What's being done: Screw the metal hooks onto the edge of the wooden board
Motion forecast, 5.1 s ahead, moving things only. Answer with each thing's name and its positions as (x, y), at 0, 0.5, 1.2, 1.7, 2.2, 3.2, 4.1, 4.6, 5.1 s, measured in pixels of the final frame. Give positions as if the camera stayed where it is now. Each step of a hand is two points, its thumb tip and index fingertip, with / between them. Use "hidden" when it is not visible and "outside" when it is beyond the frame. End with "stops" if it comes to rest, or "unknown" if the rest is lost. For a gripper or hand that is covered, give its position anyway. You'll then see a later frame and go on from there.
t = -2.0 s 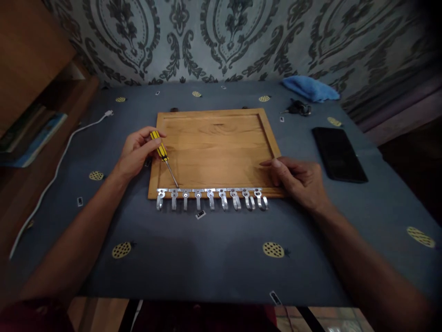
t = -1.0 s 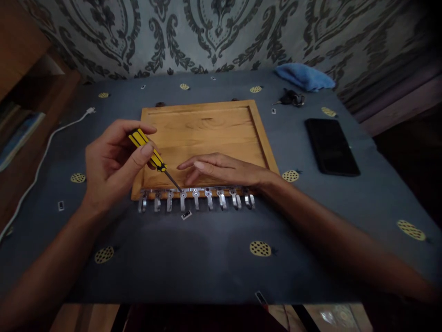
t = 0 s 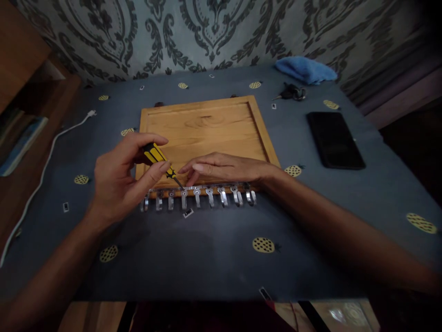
yellow and black screwdriver: (163, 165) (165, 165) (167, 165) (149, 162) (163, 169) (169, 174) (161, 169) (151, 163) (162, 163)
left hand: (168, 161)/(168, 143) (169, 162)/(166, 149) (177, 162)/(168, 156) (159, 152)/(148, 144) (170, 166)/(166, 159) (189, 171)/(170, 170) (179, 169)/(160, 158) (163, 161)/(148, 145) (172, 162)/(157, 153)
right hand: (187, 169)/(178, 179) (188, 167)/(181, 184) (188, 170)/(185, 187) (187, 169)/(178, 179) (187, 170)/(179, 179) (187, 172)/(181, 184) (187, 171)/(187, 187) (187, 162)/(182, 176) (244, 145)/(223, 153)

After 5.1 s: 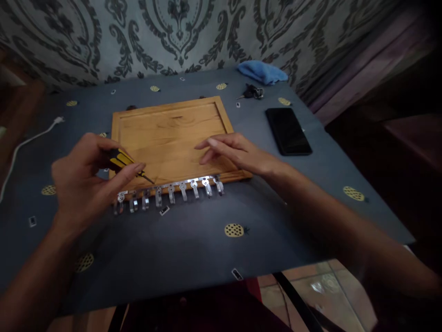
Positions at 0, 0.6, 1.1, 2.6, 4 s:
yellow and black screwdriver: (128, 163) (186, 162) (247, 150) (213, 157) (227, 155)
left hand: (139, 162)/(122, 154) (203, 169)/(189, 158) (258, 155)/(247, 152) (226, 158)/(221, 153) (238, 160)/(239, 146)
right hand: (203, 141)/(193, 151) (247, 137)/(231, 153) (249, 142)/(226, 154) (234, 164)/(220, 175) (232, 167)/(223, 182)

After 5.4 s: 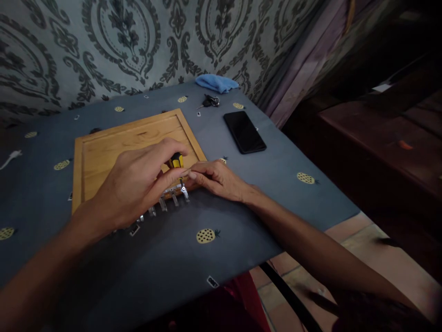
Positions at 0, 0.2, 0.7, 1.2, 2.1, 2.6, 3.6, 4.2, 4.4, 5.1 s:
yellow and black screwdriver: (178, 164) (175, 165) (165, 166) (171, 167) (159, 164) (161, 166) (159, 170) (157, 171) (155, 170) (149, 168)
left hand: (184, 167)/(187, 158) (182, 166)/(186, 154) (173, 168)/(176, 155) (178, 171)/(183, 156) (165, 163)/(169, 148) (167, 167)/(171, 152) (164, 172)/(171, 157) (159, 173)/(169, 159) (157, 171)/(165, 157) (153, 169)/(161, 157)
right hand: (185, 175)/(188, 188) (185, 175)/(188, 187) (185, 174)/(189, 187) (186, 175)/(188, 187) (185, 174)/(188, 187) (186, 173)/(187, 186) (187, 172)/(187, 184) (188, 172)/(189, 185) (188, 174)/(184, 182) (188, 172)/(183, 180)

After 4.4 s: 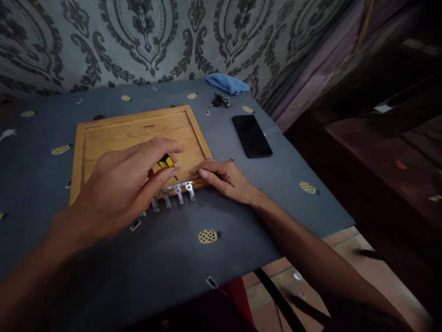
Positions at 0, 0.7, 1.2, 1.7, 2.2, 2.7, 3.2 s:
yellow and black screwdriver: (168, 164) (162, 162) (140, 170) (95, 179) (38, 192) (17, 196) (60, 164)
left hand: (171, 166)/(180, 153) (167, 163)/(175, 152) (139, 170)/(155, 156) (91, 179)/(111, 162) (38, 190)/(64, 167) (7, 195)/(39, 166) (56, 169)/(54, 162)
right hand: (198, 172)/(190, 179) (198, 170)/(189, 178) (198, 168)/(192, 178) (200, 166)/(196, 174) (201, 165)/(198, 175) (200, 165)/(198, 174) (199, 162)/(196, 175)

